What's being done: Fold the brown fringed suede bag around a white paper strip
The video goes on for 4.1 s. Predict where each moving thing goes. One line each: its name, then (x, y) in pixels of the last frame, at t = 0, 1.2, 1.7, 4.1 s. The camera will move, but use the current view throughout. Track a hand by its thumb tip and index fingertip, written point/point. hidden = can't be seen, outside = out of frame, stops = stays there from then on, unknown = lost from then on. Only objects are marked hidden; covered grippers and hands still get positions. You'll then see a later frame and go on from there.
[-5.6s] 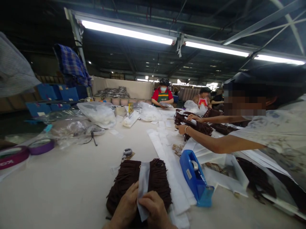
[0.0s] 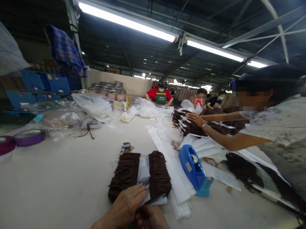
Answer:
brown fringed suede bag: (140, 176) (141, 179) (141, 179) (142, 183)
translucent white paper strip: (144, 175) (144, 183) (145, 185) (146, 189)
left hand: (138, 205)/(149, 196) (134, 206)/(148, 196) (129, 212)/(148, 201) (143, 210)/(148, 204)
right hand: (135, 205)/(136, 215) (147, 219)/(140, 224) outside unknown

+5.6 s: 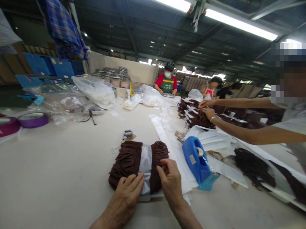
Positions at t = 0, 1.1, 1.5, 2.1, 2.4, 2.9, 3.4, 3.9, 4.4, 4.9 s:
brown fringed suede bag: (142, 167) (138, 168) (138, 169) (130, 168) (131, 167) (133, 168) (137, 170) (139, 173) (138, 165) (138, 169)
translucent white paper strip: (145, 167) (145, 167) (142, 168) (137, 167) (137, 166) (138, 164) (140, 170) (141, 172) (138, 164) (141, 166)
left hand: (129, 188)/(142, 178) (129, 188)/(142, 180) (129, 188)/(142, 179) (133, 190)/(142, 179) (135, 188)/(142, 179) (132, 188)/(141, 180) (133, 194)/(137, 194) (134, 150)/(136, 150) (137, 150)/(133, 152) (120, 153)/(123, 155)
right hand: (159, 165)/(159, 163) (210, 187)/(208, 192) unknown

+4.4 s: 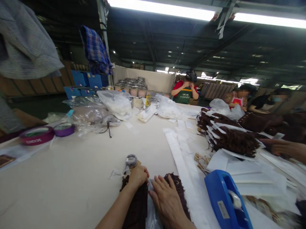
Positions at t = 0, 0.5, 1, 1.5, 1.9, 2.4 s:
brown fringed suede bag: (151, 205) (151, 212) (152, 218) (145, 200) stops
translucent white paper strip: (152, 210) (154, 208) (155, 214) (153, 200) stops
coiled strap in clear wrap: (131, 160) (131, 160) (126, 171) (132, 170) (123, 165) (126, 164)
left hand: (151, 175)/(147, 177) (133, 180)/(136, 182) (126, 170)/(121, 176) (130, 170)/(127, 174) (126, 164)/(133, 175) (89, 209)/(84, 214)
right hand: (153, 190)/(150, 182) (148, 213)/(150, 196) (148, 210)/(148, 201) (138, 169)/(139, 171) (129, 168)/(131, 167) (132, 168)/(134, 171)

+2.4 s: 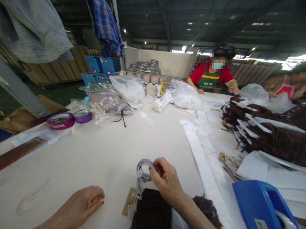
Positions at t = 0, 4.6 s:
brown fringed suede bag: (165, 213) (172, 214)
right hand: (151, 170)/(153, 172) (162, 206)/(154, 200)

